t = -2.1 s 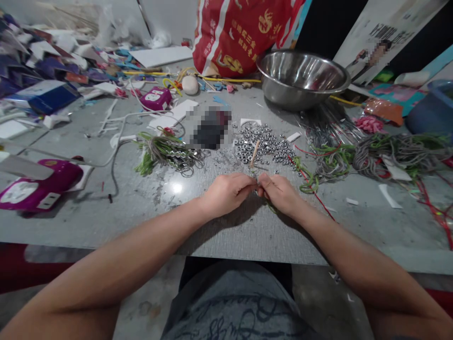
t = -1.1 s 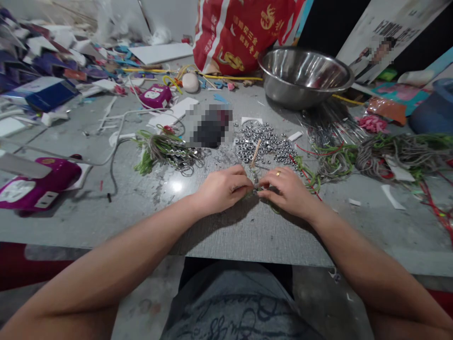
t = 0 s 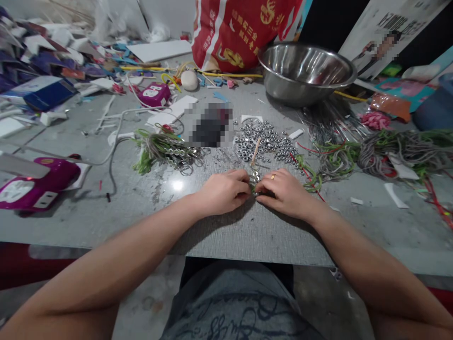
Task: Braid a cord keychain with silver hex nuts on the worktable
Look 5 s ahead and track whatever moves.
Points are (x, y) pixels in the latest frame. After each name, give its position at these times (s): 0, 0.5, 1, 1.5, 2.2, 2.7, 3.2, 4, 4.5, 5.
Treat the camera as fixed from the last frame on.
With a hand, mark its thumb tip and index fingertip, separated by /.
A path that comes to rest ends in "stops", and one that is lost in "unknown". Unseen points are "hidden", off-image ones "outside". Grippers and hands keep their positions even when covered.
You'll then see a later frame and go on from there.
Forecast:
left hand: (244, 195)/(245, 198) (250, 184)/(252, 188) (253, 183)/(255, 186) (254, 184)/(255, 179) (247, 183)/(259, 180) (252, 189)/(257, 183) (248, 186)/(252, 189) (248, 190)/(250, 193) (250, 187)/(251, 190) (250, 186)/(250, 190)
right hand: (256, 198)/(257, 195) (258, 188)/(257, 189) (258, 179)/(264, 193) (259, 184)/(259, 191) (261, 182)/(262, 190) (257, 184)/(259, 194) (253, 200)/(259, 192) (256, 197)/(258, 192) (257, 191)/(249, 187) (261, 188)/(251, 173)

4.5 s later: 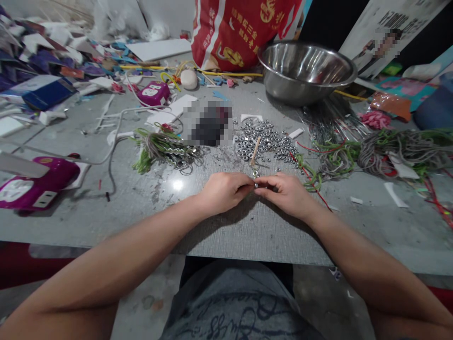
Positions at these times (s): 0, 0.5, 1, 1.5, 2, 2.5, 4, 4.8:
green and grey cord keychain with hex nuts: (256, 181) (256, 180) (257, 181) (260, 186) (261, 187) (258, 185) (262, 190) (261, 188)
left hand: (250, 187)/(251, 189) (249, 186)/(250, 189) (254, 191)/(253, 188) (257, 196)/(254, 193) (257, 203)/(257, 198) (238, 183)/(252, 182) (257, 197)/(253, 194) (254, 181)/(252, 182)
right hand: (257, 191)/(248, 186) (260, 187)/(250, 172) (262, 191)/(251, 173) (278, 182)/(267, 178) (278, 178)/(273, 178) (270, 181)/(256, 182) (277, 192)/(276, 197) (277, 176)/(280, 180)

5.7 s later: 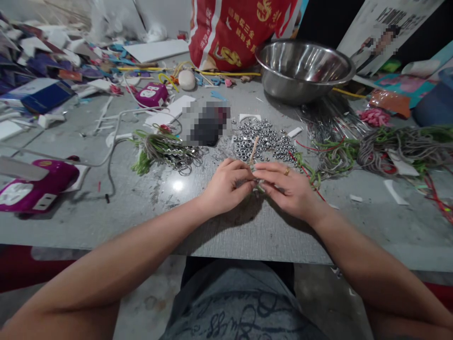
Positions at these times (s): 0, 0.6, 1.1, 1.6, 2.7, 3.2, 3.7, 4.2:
left hand: (253, 182)/(254, 186) (258, 179)/(252, 187) (258, 195)/(254, 195) (250, 193)/(250, 196) (250, 192)/(249, 196) (249, 191)/(250, 192) (258, 183)/(249, 193) (254, 185)/(252, 191)
right hand: (264, 183)/(251, 176) (260, 184)/(252, 186) (262, 194)/(264, 198) (262, 194)/(265, 199) (261, 196)/(262, 196) (262, 191)/(263, 195) (258, 188)/(258, 191) (259, 188)/(259, 190)

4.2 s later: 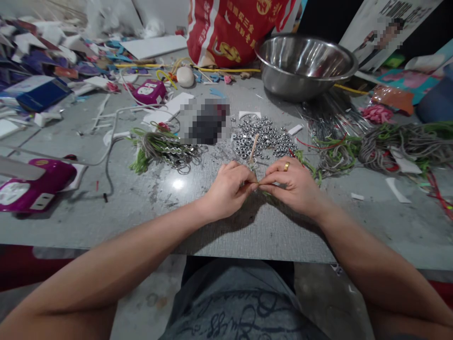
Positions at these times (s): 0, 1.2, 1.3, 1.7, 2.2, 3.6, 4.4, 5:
left hand: (254, 184)/(252, 189) (252, 191)/(251, 192) (252, 191)/(251, 193) (250, 190)/(248, 197) (247, 192)/(247, 196) (246, 191)/(244, 195) (240, 189)/(238, 194) (239, 192)/(241, 196)
right hand: (259, 187)/(259, 189) (262, 190)/(263, 196) (261, 191)/(262, 196) (260, 194)/(260, 196) (258, 194)/(258, 191) (271, 193)/(274, 195) (278, 193)/(281, 198) (252, 195)/(252, 191)

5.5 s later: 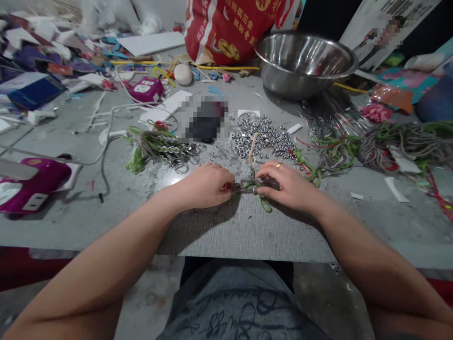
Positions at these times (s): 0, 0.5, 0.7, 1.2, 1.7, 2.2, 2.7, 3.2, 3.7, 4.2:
left hand: (226, 190)/(226, 195) (220, 189)/(217, 194) (216, 188)/(212, 192) (245, 194)/(249, 188) (251, 194)/(250, 192) (249, 194)/(247, 191) (249, 194)/(248, 192) (247, 197)/(250, 196) (248, 192)/(249, 190) (249, 191)/(248, 190)
right hand: (258, 189)/(256, 182) (275, 194)/(280, 200) (280, 195)/(283, 201) (271, 200)/(261, 202) (258, 194)/(258, 199) (255, 185)/(253, 189) (258, 190)/(252, 192) (256, 190)/(248, 192) (255, 189)/(256, 193) (256, 186)/(256, 190)

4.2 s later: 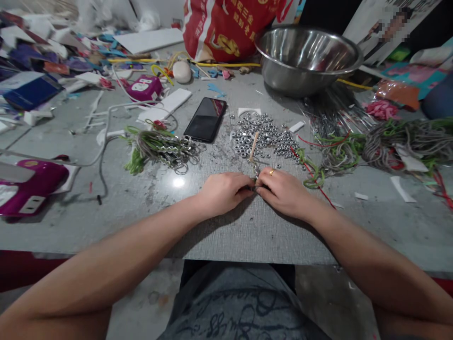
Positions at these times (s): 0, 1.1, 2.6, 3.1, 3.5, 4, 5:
left hand: (250, 191)/(250, 190) (248, 200)/(261, 199) (237, 183)/(245, 186) (241, 190)/(251, 190) (254, 188)/(251, 193) (251, 183)/(248, 190) (250, 188)/(251, 193)
right hand: (258, 187)/(258, 190) (256, 205)/(261, 183) (248, 203)/(239, 201) (252, 189)/(253, 195) (257, 183)/(257, 187) (263, 184)/(265, 187) (258, 198)/(257, 195)

